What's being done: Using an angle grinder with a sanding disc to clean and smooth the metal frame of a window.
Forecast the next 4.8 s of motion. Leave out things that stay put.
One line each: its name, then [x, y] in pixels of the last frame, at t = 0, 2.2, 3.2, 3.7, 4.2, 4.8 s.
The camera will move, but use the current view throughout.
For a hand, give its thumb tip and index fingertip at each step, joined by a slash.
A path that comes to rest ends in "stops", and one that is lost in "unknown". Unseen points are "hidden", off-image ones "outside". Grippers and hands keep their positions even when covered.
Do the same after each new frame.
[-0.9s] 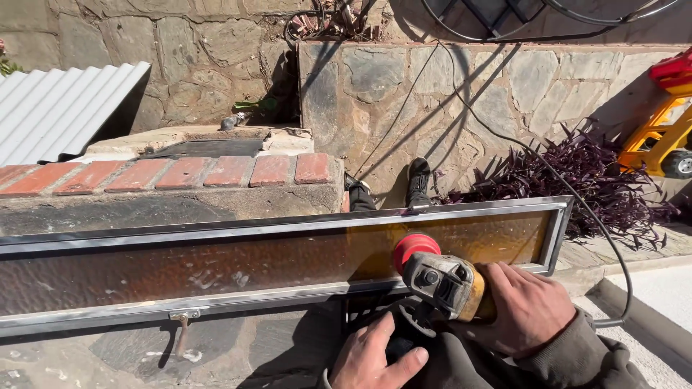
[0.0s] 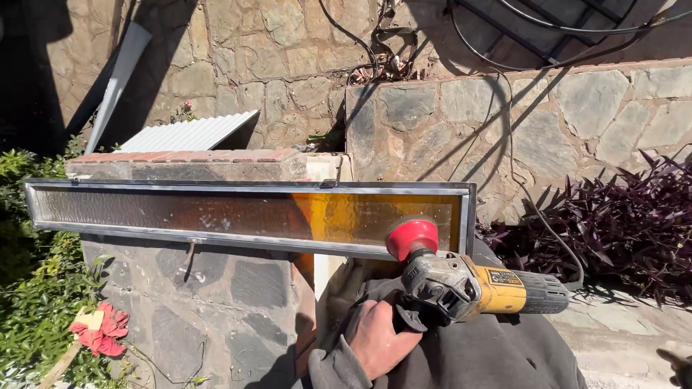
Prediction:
yellow angle grinder with red cup brush: [465, 285] [349, 273] [273, 257] [275, 251] stops
left hand: [419, 327]/[404, 316] [259, 313]/[257, 293] [256, 293]/[263, 286] [256, 286]/[265, 279] [255, 284]/[264, 279] [250, 284]/[258, 284]
right hand: [623, 309]/[636, 313] [384, 294]/[378, 242] [275, 270]/[281, 243] [272, 267]/[285, 236] [275, 272]/[291, 235] [278, 275]/[291, 239]

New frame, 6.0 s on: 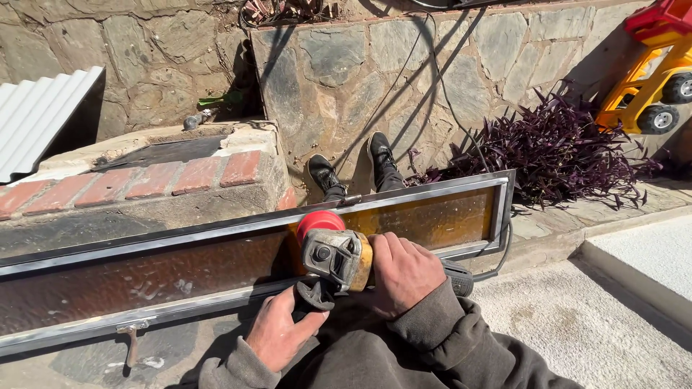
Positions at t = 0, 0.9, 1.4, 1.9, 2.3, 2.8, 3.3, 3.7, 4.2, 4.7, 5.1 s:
yellow angle grinder with red cup brush: [341, 259] [485, 294] [512, 305] [531, 307] [521, 304] [510, 313] [510, 315] [580, 303] [667, 260] [653, 162] [593, 119]
long metal window frame with amber glass: [189, 272] [189, 272] [189, 272] [189, 272] [189, 272] [189, 272] [189, 272] [189, 272] [189, 272] [160, 270] [168, 229]
left hand: [326, 312]/[326, 299] [447, 353]/[421, 327] [485, 372]/[451, 347] [514, 378]/[485, 331] [502, 368]/[476, 328] [459, 358]/[451, 324] [460, 359]/[449, 329] [450, 350]/[451, 315] [392, 281]/[393, 259] [383, 310]/[371, 279] [464, 306]/[450, 297]
right hand: [359, 293]/[379, 243] [469, 320]/[508, 276] [490, 327]/[520, 286] [503, 324]/[529, 284] [494, 320]/[522, 286] [494, 334]/[530, 298] [496, 339]/[527, 299] [549, 319]/[605, 295] [673, 268]/[671, 248] [641, 195]/[670, 165] [609, 152]/[615, 97]

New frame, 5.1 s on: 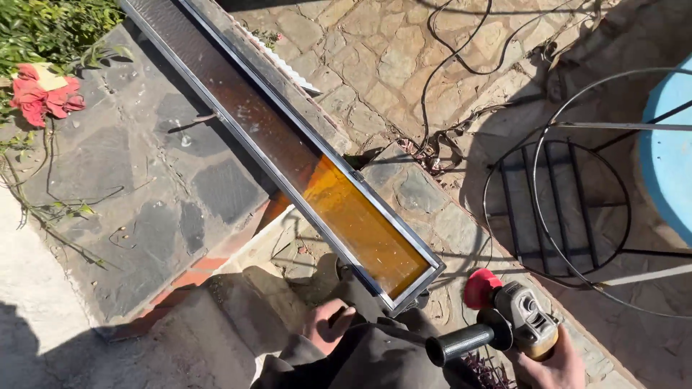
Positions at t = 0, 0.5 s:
yellow angle grinder with red cup brush: [524, 318] [324, 265]
left hand: [349, 308]/[345, 303] [309, 277]/[289, 270]
right hand: [518, 348]/[547, 318] [320, 293]/[325, 266]

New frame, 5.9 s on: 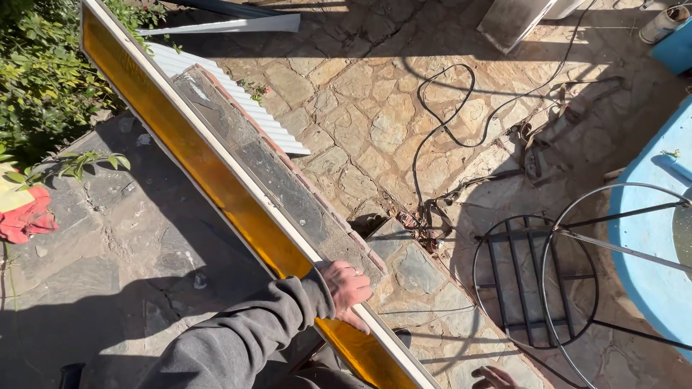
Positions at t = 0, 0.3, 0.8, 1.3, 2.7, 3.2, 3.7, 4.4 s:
long metal window frame with amber glass: [265, 232] [261, 227] [251, 206] [258, 211] [261, 232] [254, 225] [259, 220] [279, 217]
left hand: [366, 337]/[357, 295] [378, 334]/[368, 314] [380, 337]/[405, 287] [378, 340]/[400, 296] [377, 337]/[374, 303] [364, 319]/[364, 288] [347, 294]/[350, 267] [285, 291]/[276, 260]
right hand: [484, 374]/[472, 372] [345, 210]/[328, 218] [304, 181]/[299, 180] [312, 206]/[307, 202] unknown

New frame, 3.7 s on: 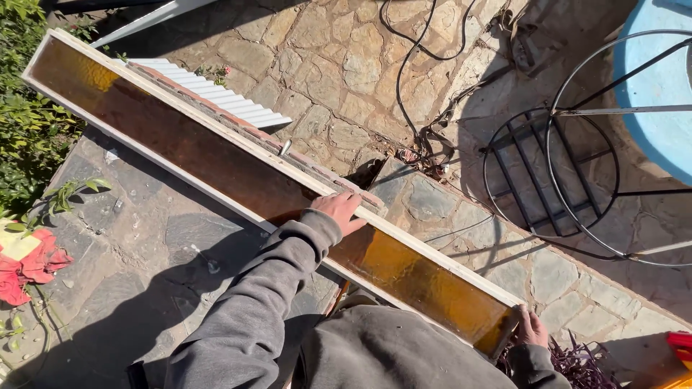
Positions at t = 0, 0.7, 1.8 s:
long metal window frame with amber glass: [259, 186] [278, 177] [271, 175]
left hand: [363, 224]/[359, 200] [306, 241]/[287, 215] [295, 236]/[281, 215]
right hand: [523, 305]/[515, 308] [539, 287]/[520, 292] [519, 289]/[503, 292]

